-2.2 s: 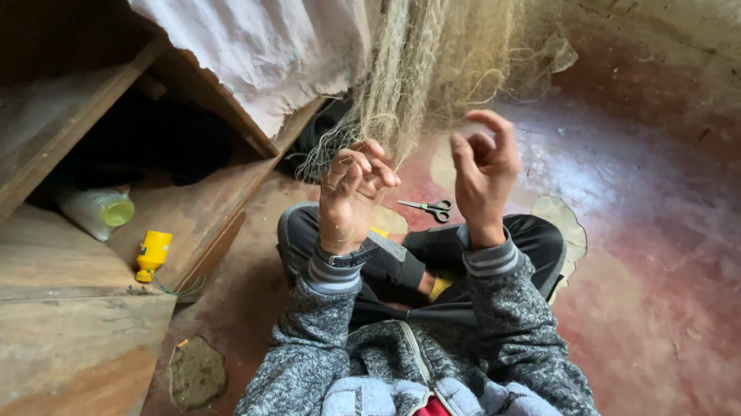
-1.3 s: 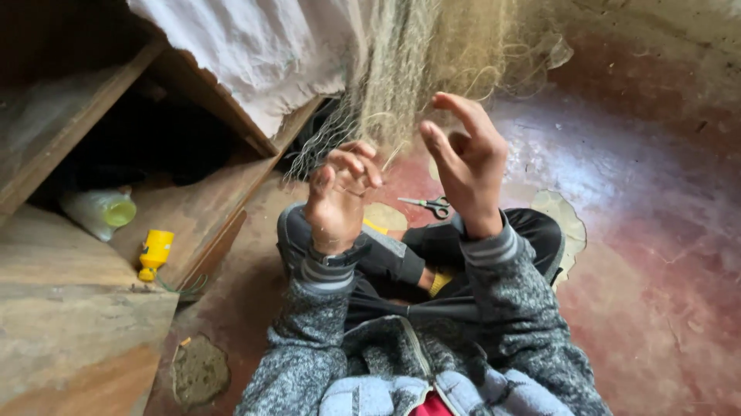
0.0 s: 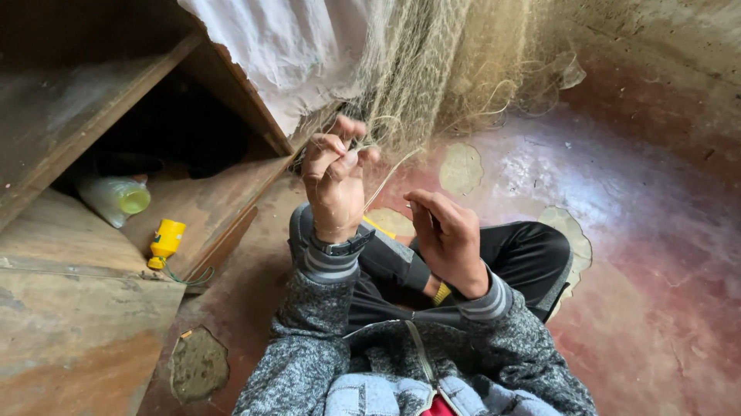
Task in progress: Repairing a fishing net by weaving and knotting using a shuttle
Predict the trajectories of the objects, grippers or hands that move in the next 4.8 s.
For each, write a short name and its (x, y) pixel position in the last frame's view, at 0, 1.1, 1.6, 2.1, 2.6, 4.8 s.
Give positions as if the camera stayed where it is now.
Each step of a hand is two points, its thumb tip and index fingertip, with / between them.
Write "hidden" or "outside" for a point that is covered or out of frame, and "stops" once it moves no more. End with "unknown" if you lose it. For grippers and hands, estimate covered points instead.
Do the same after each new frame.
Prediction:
orange netting shuttle: hidden hidden (471, 185) (450, 206) hidden hidden
beige fishing net: (426, 69) (427, 74) (415, 73) (414, 78) (415, 70) (419, 66)
left hand: (351, 153)/(343, 153) (370, 141)/(346, 148) (336, 126)/(325, 134) (322, 110)/(307, 118) (321, 112)/(304, 117) (369, 113)/(367, 111)
right hand: (416, 203)/(404, 199) (379, 253)/(357, 244) (496, 104)/(472, 90) (460, 168)/(449, 146) (475, 228)/(475, 209) unknown

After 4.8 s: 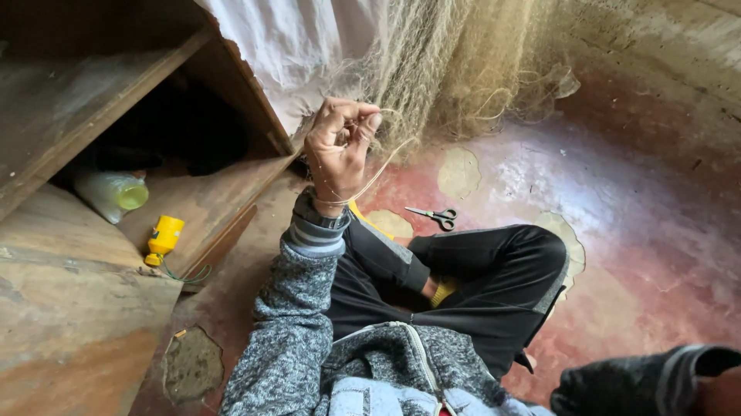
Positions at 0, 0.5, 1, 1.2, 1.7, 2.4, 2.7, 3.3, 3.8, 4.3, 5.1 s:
orange netting shuttle: hidden hidden (468, 58) (365, 131) (386, 109) (417, 118) (537, 132) (567, 272) (617, 324) (559, 348) (482, 207)
beige fishing net: (428, 69) (424, 67) (413, 62) (413, 58) (428, 53) (432, 55) (435, 61) (432, 65) (438, 72) (455, 77) (450, 76)
left hand: (378, 114)/(376, 112) (351, 104)/(350, 101) (330, 98)/(337, 119) (330, 99)/(340, 115) (339, 108)/(349, 121) (350, 110)/(362, 123) (341, 121)/(346, 126) (340, 127)/(341, 139) (342, 128)/(343, 143) (407, 110)/(403, 115) (394, 116)/(399, 118)

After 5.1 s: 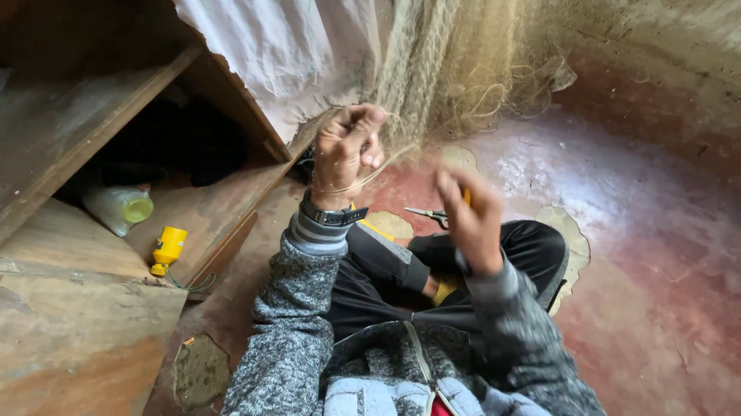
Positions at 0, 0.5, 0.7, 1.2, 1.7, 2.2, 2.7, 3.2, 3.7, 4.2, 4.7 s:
orange netting shuttle: (467, 196) (446, 164) (449, 174) (451, 173) (455, 169) (439, 173) (437, 178) (441, 182) (447, 185) (448, 190) (467, 193)
beige fishing net: (428, 69) (420, 70) (417, 70) (424, 66) (419, 70) (417, 74) (412, 82) (413, 83) (407, 88) stops
left hand: (376, 111)/(381, 113) (307, 123)/(326, 135) (313, 128)/(321, 127) (272, 151)/(314, 109) (271, 172)/(358, 154) (288, 191)/(381, 182) (291, 193)/(366, 178) (357, 177)/(372, 175) (332, 180)/(350, 185) (313, 192)/(347, 190) (312, 209)/(361, 196)
right hand: (437, 181)/(426, 169) (420, 147)/(415, 146) (425, 157)/(421, 156) (424, 157)/(422, 154) (428, 152)/(428, 145) (405, 163)/(403, 146) (403, 166)/(403, 163) (409, 168)/(411, 169) (415, 169)/(416, 171) (416, 174)/(418, 176) (453, 191)/(450, 170)

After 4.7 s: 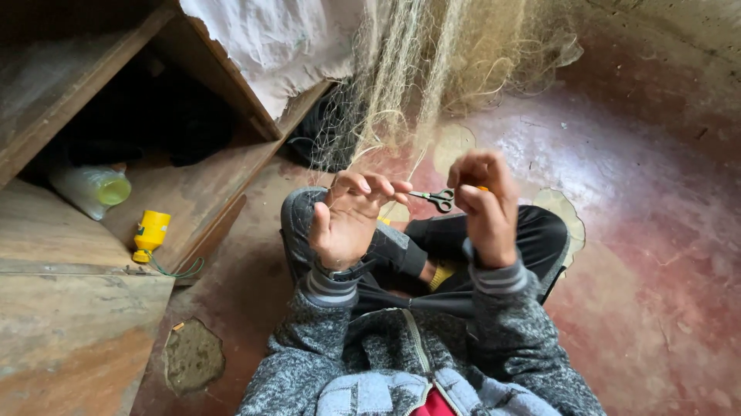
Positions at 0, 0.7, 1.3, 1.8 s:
orange netting shuttle: (480, 190) (568, 200) (496, 172) (404, 140)
beige fishing net: (417, 72) (402, 69) (399, 62) (390, 52)
left hand: (311, 207)/(365, 192) (294, 199)/(340, 185) (305, 191)/(345, 169) (317, 187)/(352, 166)
right hand: (465, 187)/(462, 164) (599, 167)/(557, 195) (478, 180)/(476, 186) (408, 149)/(398, 107)

